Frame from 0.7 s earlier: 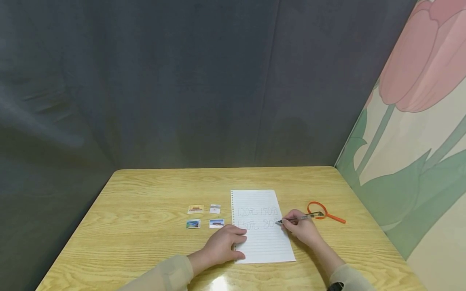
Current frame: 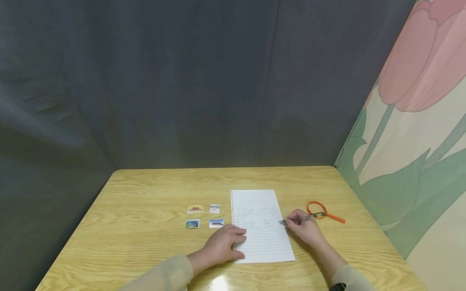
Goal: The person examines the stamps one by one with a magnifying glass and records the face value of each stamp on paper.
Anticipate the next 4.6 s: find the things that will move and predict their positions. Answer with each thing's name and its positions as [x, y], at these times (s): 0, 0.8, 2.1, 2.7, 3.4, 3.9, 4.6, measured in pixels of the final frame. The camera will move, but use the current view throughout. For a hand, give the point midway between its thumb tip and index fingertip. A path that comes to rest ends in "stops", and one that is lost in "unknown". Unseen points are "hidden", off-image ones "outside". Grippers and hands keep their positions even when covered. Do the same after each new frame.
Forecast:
black pen: [302, 218] [301, 219] [303, 219] [299, 224] [291, 233] [305, 232] [312, 231]
right hand: [293, 222] [291, 222] [290, 223] [286, 219] [287, 217] [297, 215] [304, 218]

